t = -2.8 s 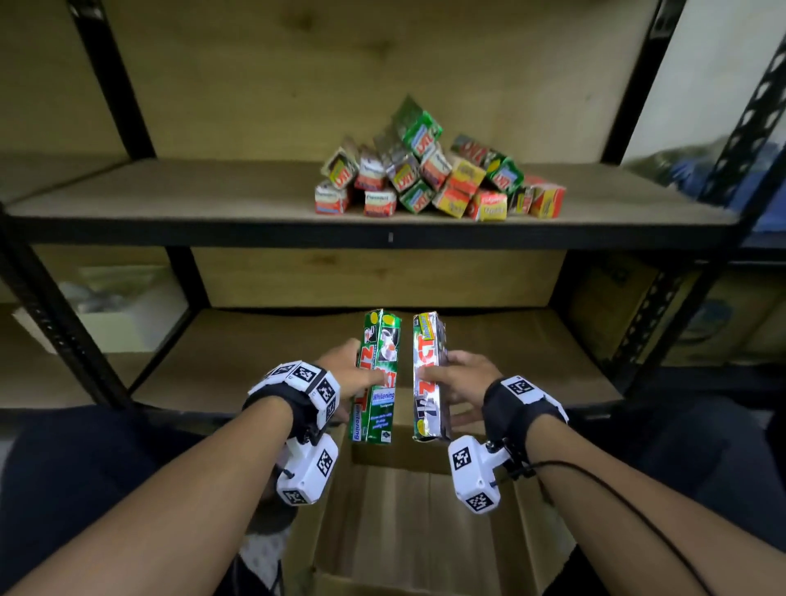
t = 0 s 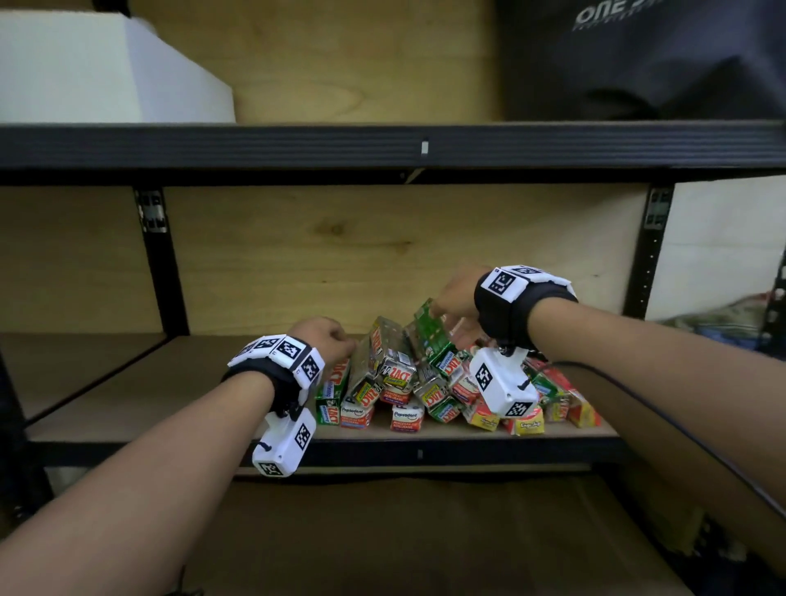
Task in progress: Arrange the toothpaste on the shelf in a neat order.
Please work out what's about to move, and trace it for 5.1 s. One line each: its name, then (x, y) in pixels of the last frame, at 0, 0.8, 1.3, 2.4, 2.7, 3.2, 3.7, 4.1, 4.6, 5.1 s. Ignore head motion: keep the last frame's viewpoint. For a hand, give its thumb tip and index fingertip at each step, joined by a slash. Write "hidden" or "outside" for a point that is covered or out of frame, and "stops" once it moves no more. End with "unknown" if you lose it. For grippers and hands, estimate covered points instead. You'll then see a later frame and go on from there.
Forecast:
green Zact toothpaste box: (332, 386) (334, 381) hidden (389, 349) stops
silver Zact toothpaste box: (392, 354) (392, 354) (392, 362) (483, 308) (534, 302) (603, 343) (627, 391) (635, 397) (612, 380) (637, 380)
silver Zact toothpaste box: (362, 375) (362, 375) (362, 382) (415, 309) (475, 294) (552, 298) (574, 306) (575, 310) (573, 306) (592, 310)
left hand: (357, 341)/(347, 348) (367, 328)/(357, 334) (370, 347)/(365, 353) (421, 293)/(406, 293) (477, 278)/(463, 286) (554, 294)/(541, 301) (574, 305)/(561, 312) (574, 310)/(564, 314) (573, 308)/(562, 313) (595, 311)/(572, 311)
right hand: (433, 316)/(439, 313) (406, 300)/(418, 303) (375, 339)/(391, 342) (469, 299)/(475, 301) (534, 301)/(535, 305) (610, 344)/(606, 343) (647, 387)/(634, 383) (628, 384)/(611, 368) (622, 393)/(603, 365) (623, 317)/(616, 346)

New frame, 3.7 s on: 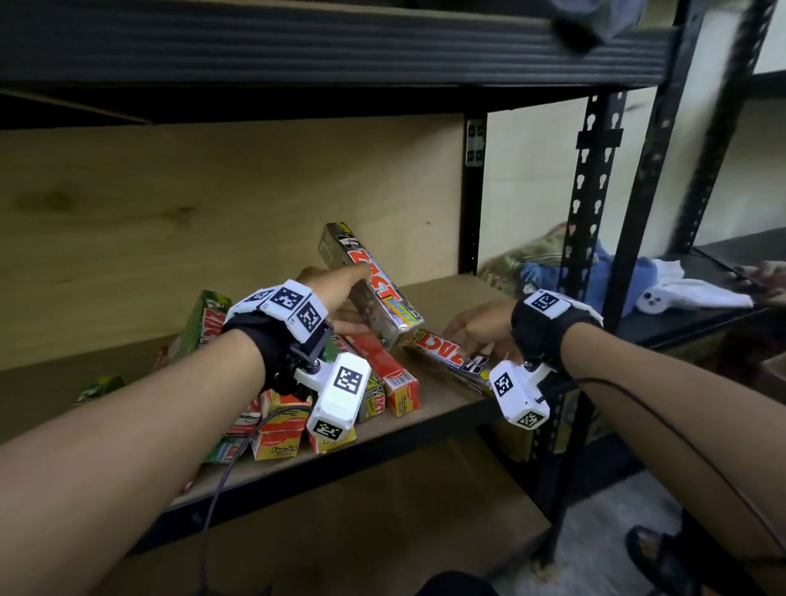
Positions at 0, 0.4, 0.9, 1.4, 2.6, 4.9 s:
silver Zact toothpaste box: (451, 359) (458, 364) (439, 347) (451, 354) (461, 370) hidden
silver Zact toothpaste box: (371, 283) (376, 286) (373, 280) (396, 282) (451, 338) hidden
red toothpaste box: (384, 372) (384, 372) (384, 372) (384, 372) (384, 372) (388, 342)
left hand: (376, 278)/(367, 287) (380, 283)/(372, 289) (379, 280)/(371, 287) (402, 282)/(383, 282) (419, 309)/(403, 311) (354, 345)/(335, 341)
right hand: (466, 354)/(457, 348) (449, 354)/(436, 335) (447, 362)/(431, 330) (431, 284)/(432, 316) (514, 374)/(498, 346) (414, 354)/(409, 361)

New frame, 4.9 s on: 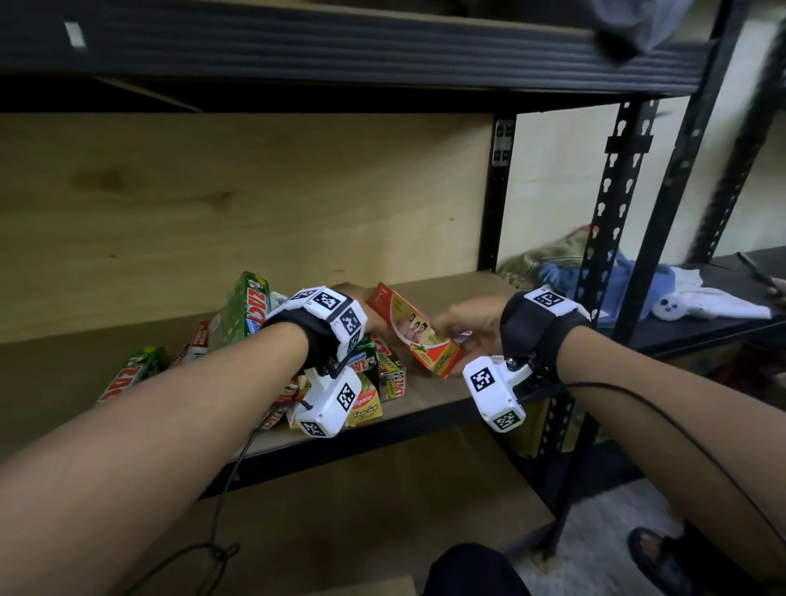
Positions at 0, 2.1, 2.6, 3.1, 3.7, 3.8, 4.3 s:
red toothpaste box: (414, 329) hidden hidden hidden hidden hidden (300, 317)
left hand: (385, 329)/(367, 324) (134, 363)/(128, 343) (146, 335)/(142, 337) (254, 283)/(253, 290) (434, 300)/(429, 305) (447, 305)/(443, 308) (420, 334)/(432, 309)
right hand: (440, 340)/(436, 347) (153, 329)/(150, 323) (160, 316)/(174, 315) (308, 292)/(319, 294) (468, 312)/(472, 317) (483, 311)/(488, 317) (528, 366)/(506, 341)

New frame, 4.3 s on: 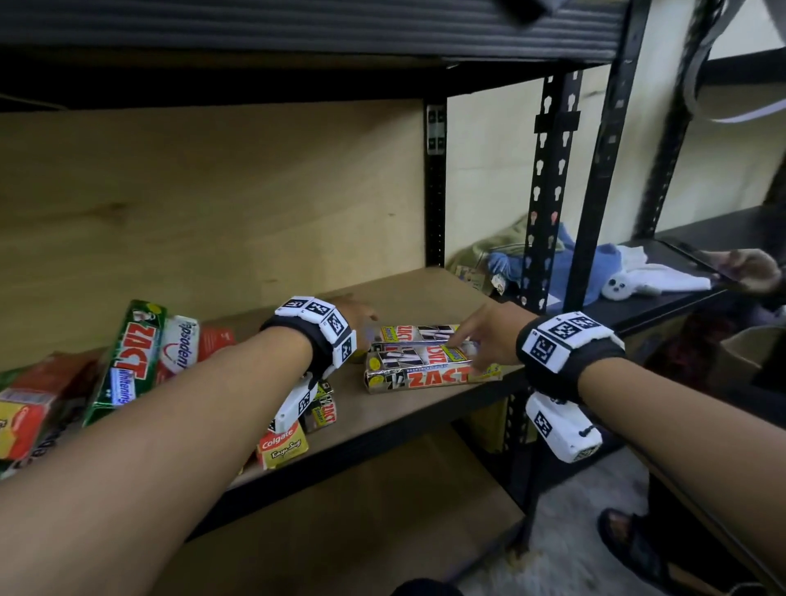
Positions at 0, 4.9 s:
silver Zact toothpaste box: (430, 371) (381, 349)
silver Zact toothpaste box: (418, 334) (378, 324)
right hand: (472, 371)/(448, 345) (424, 333)/(395, 322)

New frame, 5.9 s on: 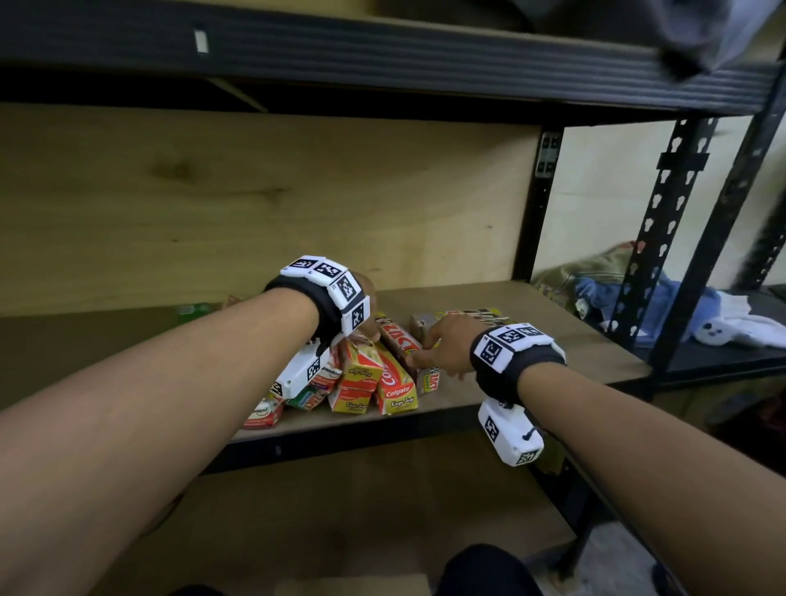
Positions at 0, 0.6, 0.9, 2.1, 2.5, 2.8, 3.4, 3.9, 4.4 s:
silver Zact Smokers toothpaste box: (408, 353) (417, 358) (442, 368) (481, 357) (486, 332) (486, 296) (503, 315) (509, 375) (499, 361)
left hand: (374, 340)/(356, 326) (383, 347)/(370, 333) (385, 348)/(372, 336) (469, 363)/(459, 335) (474, 347)/(459, 324) (491, 312)/(465, 299) (471, 324)/(468, 280) (470, 394)/(449, 366) (450, 373)/(454, 357)
right hand: (404, 359)/(434, 364) (428, 367)/(440, 366) (481, 385)/(476, 369) (509, 357)/(506, 325) (494, 355)/(556, 276) (471, 373)/(498, 320) (529, 359)/(531, 326) (549, 378)/(527, 349) (536, 364)/(517, 337)

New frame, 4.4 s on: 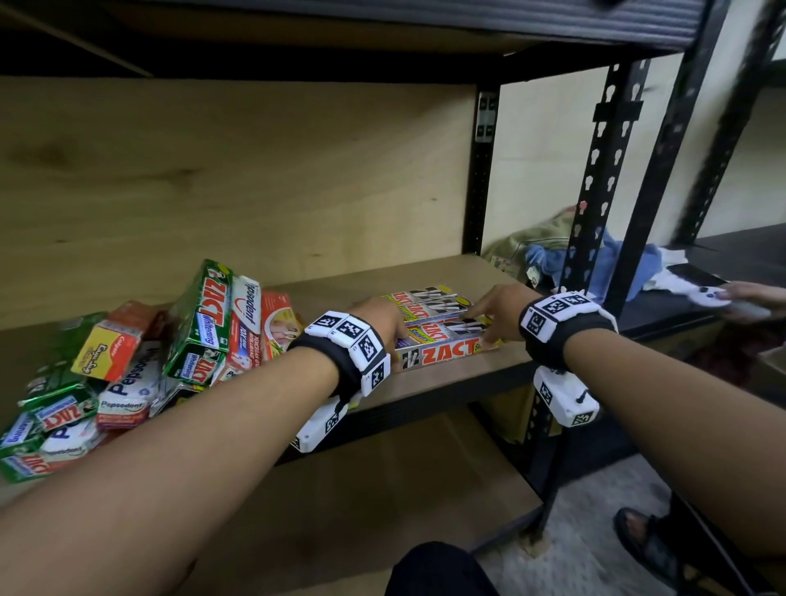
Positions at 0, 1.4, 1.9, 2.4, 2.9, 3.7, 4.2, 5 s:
silver Zact Smokers toothpaste box: (445, 343) (440, 341) (437, 344) (440, 342) (413, 350) stops
red and yellow Colgate box: (114, 342) (114, 342) (114, 342) (114, 342) (114, 342) (114, 342) (132, 343) (123, 347)
green Zact toothpaste box: (203, 322) (203, 322) (203, 322) (203, 322) (203, 322) (203, 322) (182, 322) (206, 300)
left hand: (395, 362)/(399, 344) (396, 340)/(398, 327) (393, 342)/(397, 331) (392, 338)/(397, 327) (377, 336)/(373, 328) (142, 312)/(147, 304) (115, 372)/(133, 319) (118, 379)/(118, 330)
right hand: (485, 341)/(464, 314) (477, 325)/(462, 308) (436, 293)/(424, 286) (444, 294)/(429, 290) (466, 297)/(435, 301) (256, 285)/(227, 301) (155, 344)/(208, 311) (175, 322)/(231, 308)

